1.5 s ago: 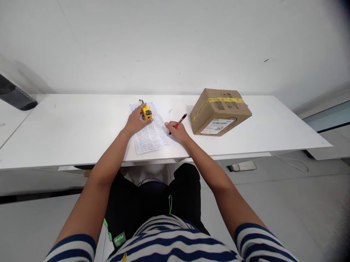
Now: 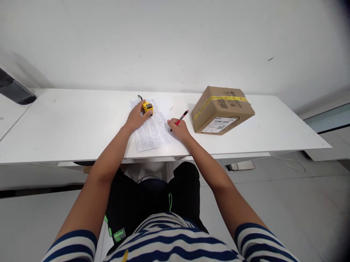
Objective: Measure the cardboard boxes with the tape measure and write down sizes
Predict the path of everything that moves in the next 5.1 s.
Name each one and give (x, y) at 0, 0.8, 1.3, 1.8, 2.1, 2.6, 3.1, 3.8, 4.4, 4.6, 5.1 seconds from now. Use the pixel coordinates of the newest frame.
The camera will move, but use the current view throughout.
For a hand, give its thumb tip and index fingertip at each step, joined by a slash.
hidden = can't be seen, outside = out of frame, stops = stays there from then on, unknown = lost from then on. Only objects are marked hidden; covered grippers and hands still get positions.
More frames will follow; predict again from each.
red and black pen: (179, 121) (180, 121) (181, 120) (178, 121) (179, 121) (179, 120) (178, 120) (177, 120) (180, 121) (185, 122) (160, 118)
left hand: (150, 112)/(146, 100) (150, 112)/(146, 100) (150, 112)/(146, 100) (150, 112)/(146, 101) (150, 112)/(146, 100) (150, 112)/(146, 100) (150, 112)/(146, 100) (150, 113)/(147, 101) (150, 113)/(147, 101) (150, 114)/(147, 101) (140, 106)/(137, 102)
right hand: (168, 121)/(177, 127) (167, 121)/(176, 127) (169, 121)/(177, 127) (167, 123)/(176, 127) (167, 122)/(177, 127) (168, 122)/(177, 127) (168, 123)/(176, 128) (167, 124)/(176, 129) (169, 119)/(175, 127) (177, 113)/(176, 118) (167, 120)/(173, 111)

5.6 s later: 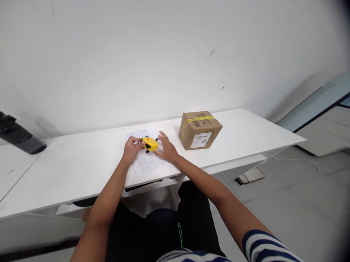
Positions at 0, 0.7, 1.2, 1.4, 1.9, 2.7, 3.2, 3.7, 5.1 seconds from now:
yellow tape measure: (150, 144) (151, 152) (150, 156) (149, 156) (146, 161) (230, 111) (227, 111) (246, 112) (198, 131)
left hand: (147, 141)/(139, 142) (136, 137)/(131, 138) (137, 140)/(131, 140) (135, 143)/(132, 141) (136, 145)/(135, 144) (181, 118)/(175, 124) (193, 117)/(185, 121) (191, 117)/(185, 121) (206, 109)/(203, 114)
right hand: (154, 151)/(155, 135) (160, 150)/(154, 142) (158, 154)/(154, 143) (157, 155)/(149, 144) (153, 159)/(144, 154) (226, 119)/(225, 114) (228, 117)/(225, 116) (248, 116)/(243, 122) (198, 136)/(208, 134)

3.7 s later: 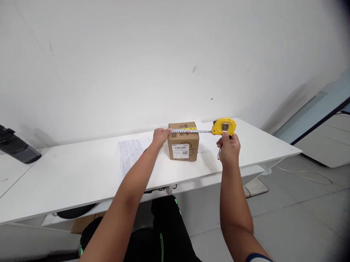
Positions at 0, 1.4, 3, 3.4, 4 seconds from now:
cardboard box with yellow tape: (183, 142) (183, 142) (163, 138) (157, 141) (157, 141)
yellow tape measure: (224, 127) (181, 145) (158, 153) (167, 148) (197, 125)
left hand: (175, 130)/(169, 134) (190, 122)/(188, 127) (146, 136)/(145, 139) (142, 139)/(149, 144) (141, 143)/(138, 152)
right hand: (224, 132)/(224, 136) (177, 151)/(187, 148) (152, 157)/(157, 150) (166, 150)/(167, 143) (198, 128)/(195, 126)

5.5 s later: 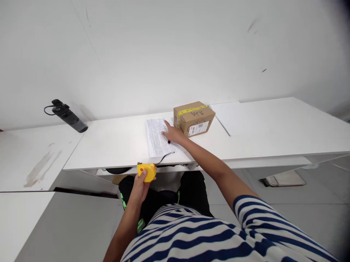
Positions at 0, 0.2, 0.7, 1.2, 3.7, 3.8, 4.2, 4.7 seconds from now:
yellow tape measure: (147, 172) (155, 145) (154, 128) (160, 131) (164, 132) (164, 132) (165, 135) (165, 135)
red and black pen: (169, 140) (169, 141) (184, 138) (182, 137) (189, 138) stops
left hand: (146, 168)/(150, 164) (158, 146)/(154, 143) (159, 130)/(153, 127) (162, 136)/(160, 128) unknown
right hand: (163, 133)/(166, 122) (168, 133)/(170, 126) (178, 141)/(177, 140) (177, 140)/(182, 147) stops

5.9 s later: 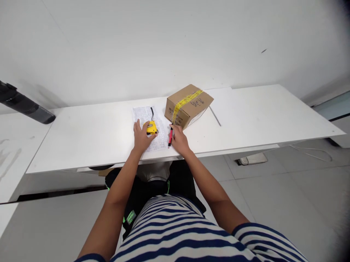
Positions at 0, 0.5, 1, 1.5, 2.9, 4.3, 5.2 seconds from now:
cardboard box with yellow tape: (188, 106) (188, 106) (188, 106) (188, 106) (188, 106) (173, 115) (192, 123)
yellow tape measure: (151, 128) (154, 129) (183, 140) (208, 104) (202, 122) (239, 130) (230, 112)
red and black pen: (171, 136) (164, 141) stops
left hand: (157, 134)/(150, 123) (160, 136)/(150, 124) (179, 137)/(173, 132) (199, 108)/(189, 119) (181, 90)/(175, 89) (165, 135)/(155, 115) (170, 124)/(163, 137)
right hand: (169, 134)/(168, 126) (168, 140)/(169, 121) (188, 137)/(188, 129) (197, 108)/(214, 95) (198, 122)/(211, 114) (235, 128)/(241, 127) (221, 120)/(243, 99)

